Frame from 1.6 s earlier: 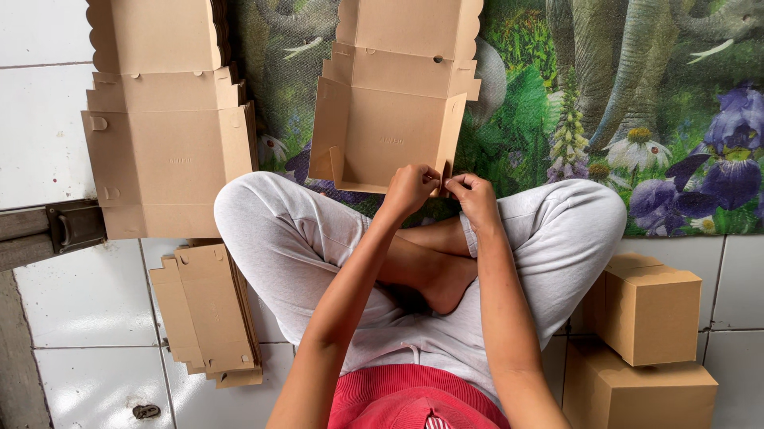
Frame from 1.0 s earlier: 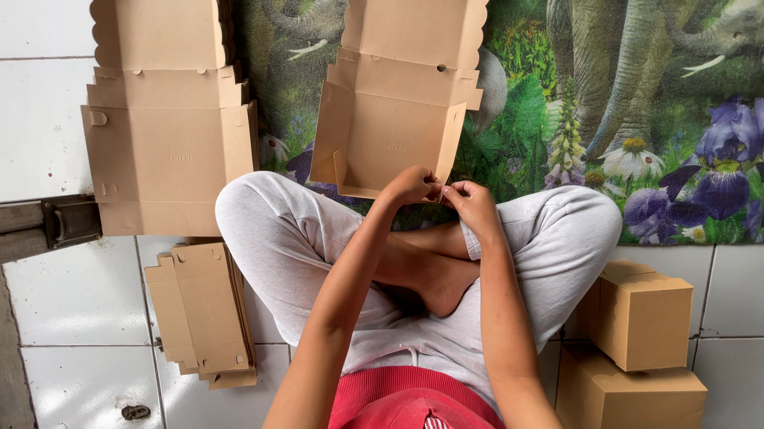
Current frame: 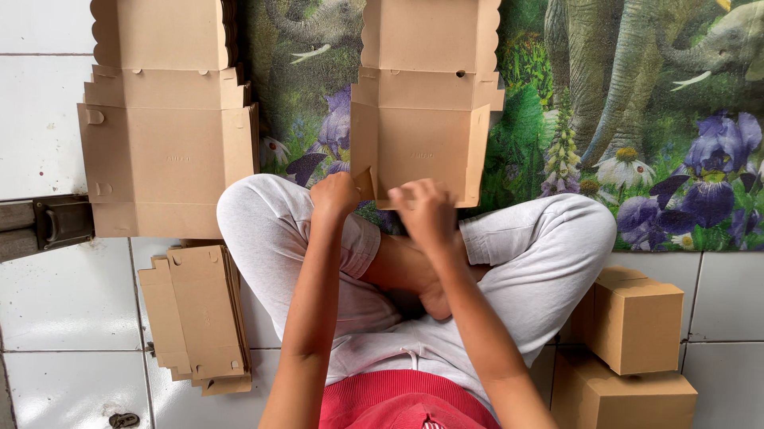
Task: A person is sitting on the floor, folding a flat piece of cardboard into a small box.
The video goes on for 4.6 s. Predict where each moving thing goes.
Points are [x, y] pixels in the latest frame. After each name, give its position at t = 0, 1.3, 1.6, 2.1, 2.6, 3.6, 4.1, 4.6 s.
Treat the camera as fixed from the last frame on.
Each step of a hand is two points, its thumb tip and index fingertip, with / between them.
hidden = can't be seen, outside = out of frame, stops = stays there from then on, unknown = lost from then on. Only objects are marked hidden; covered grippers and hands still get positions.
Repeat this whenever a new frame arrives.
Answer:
left hand: [355, 189]/[346, 189] [381, 190]/[375, 190] [380, 183]/[376, 184] [381, 182]/[373, 175] [382, 188]/[375, 167] [383, 122]/[380, 114] [379, 114]/[377, 118] [376, 116]/[375, 116]
right hand: [394, 192]/[406, 190] [387, 189]/[386, 186] [386, 186]/[387, 185] [388, 188]/[385, 188] [428, 162]/[430, 158] [482, 144]/[502, 129] [486, 140]/[491, 126] [491, 133]/[491, 128]

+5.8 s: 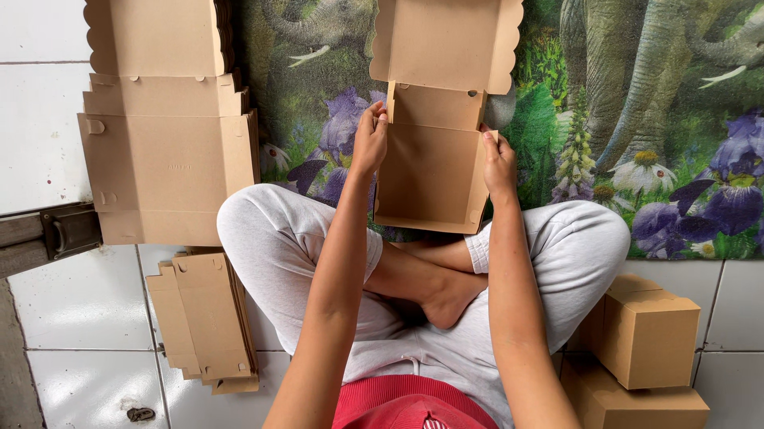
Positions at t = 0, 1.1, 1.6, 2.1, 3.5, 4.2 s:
left hand: [385, 115]/[382, 103] [384, 106]/[381, 118] [378, 108]/[359, 107] [492, 135]/[475, 135] [480, 141]/[475, 142] [477, 138]/[476, 143]
right hand: [484, 133]/[480, 127] [505, 129]/[499, 120] [486, 126]/[479, 133] [490, 125]/[474, 127] [480, 137]/[480, 141] [481, 140]/[482, 142]

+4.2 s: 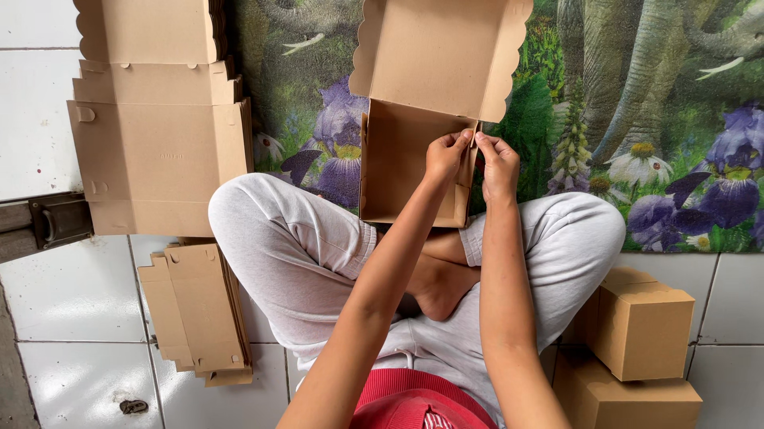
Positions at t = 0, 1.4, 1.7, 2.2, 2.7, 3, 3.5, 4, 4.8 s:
left hand: [473, 132]/[471, 138] [363, 136]/[359, 131] [357, 129]/[357, 130] [359, 128]/[360, 128] [364, 128]/[365, 129] [373, 129]/[357, 125] [369, 131]/[370, 143] [372, 131]/[370, 138] [374, 127]/[372, 136]
right hand: [476, 134]/[477, 136] [359, 110]/[369, 115] [369, 130]/[370, 126] [383, 130]/[378, 131] [365, 127]/[364, 128] [369, 125]/[368, 130] [426, 139]/[425, 137] [476, 133]/[480, 144] [473, 135]/[481, 146]

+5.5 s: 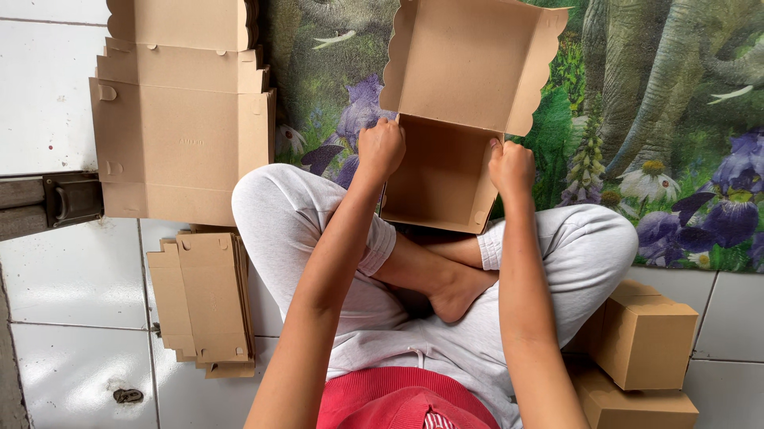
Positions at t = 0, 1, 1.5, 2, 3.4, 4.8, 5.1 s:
brown cardboard box with scalloped lid: [451, 124] [487, 167] [453, 278] [465, 272] [475, 281] [472, 269] [473, 269]
left hand: [398, 127]/[393, 135] [396, 179]/[413, 150] [379, 287]/[387, 254] [385, 205]/[392, 180] [417, 167]/[439, 158] [589, 243]/[586, 233] [587, 246]/[584, 236]
right hand: [496, 140]/[501, 156] [542, 197]/[550, 211] [516, 214]/[507, 223] [594, 201]/[569, 180] [640, 214]/[622, 190] [622, 245]/[651, 242] [620, 240]/[617, 231]

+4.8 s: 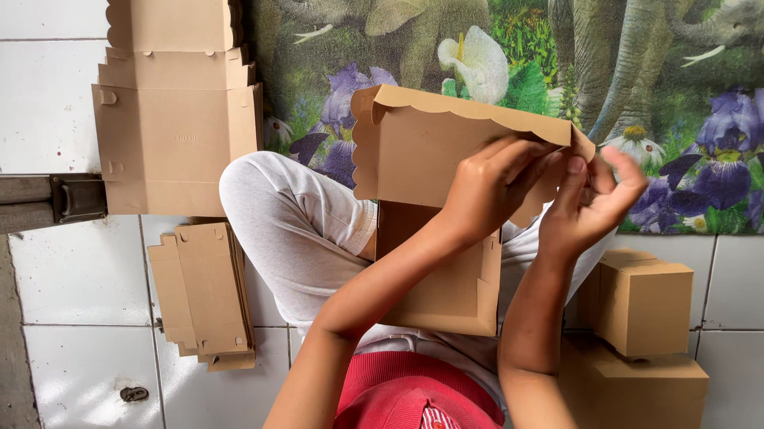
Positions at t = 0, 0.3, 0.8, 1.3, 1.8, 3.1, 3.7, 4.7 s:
brown cardboard box with scalloped lid: [444, 205] [445, 205] [446, 209] [443, 206] [441, 207] [443, 208] [447, 218] [419, 222]
left hand: [548, 161]/[545, 153] [546, 162]/[543, 154] [551, 171]/[549, 161] [557, 162]/[553, 159] [548, 164]/[542, 151] [561, 164]/[560, 163] [408, 203]/[367, 206] [385, 143]/[390, 138]
right hand: [582, 162]/[609, 156] [581, 160]/[579, 153] [580, 161]/[575, 156] [587, 159]/[593, 162] [576, 164]/[591, 167] [571, 181]/[578, 151] [577, 141]/[568, 157] [417, 149]/[418, 150]

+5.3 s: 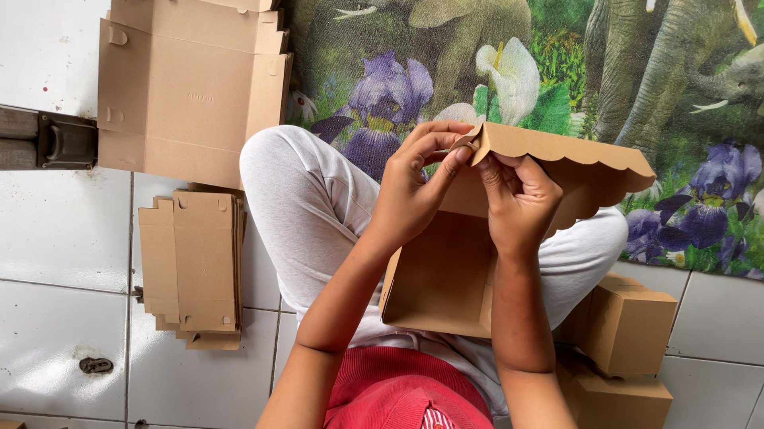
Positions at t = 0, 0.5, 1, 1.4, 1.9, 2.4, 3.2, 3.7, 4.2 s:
brown cardboard box with scalloped lid: [480, 226] [478, 227] [478, 228] [476, 229] [478, 229] [480, 224] [486, 222] [490, 180] [502, 83]
left hand: [468, 147]/[469, 149] [465, 151]/[470, 143] [466, 155]/[469, 153] [469, 154]/[470, 153] [482, 173]/[479, 152] [497, 182]/[492, 109] [496, 200]/[496, 120] [452, 130]/[484, 63] [443, 25]/outside
right hand: [480, 157]/[487, 153] [481, 163]/[487, 160] [485, 165]/[488, 165] [487, 168]/[486, 168] [494, 168]/[498, 165] [496, 177]/[497, 154] [481, 199]/[482, 195] [609, 157]/[663, 129] [622, 66]/[636, 34]

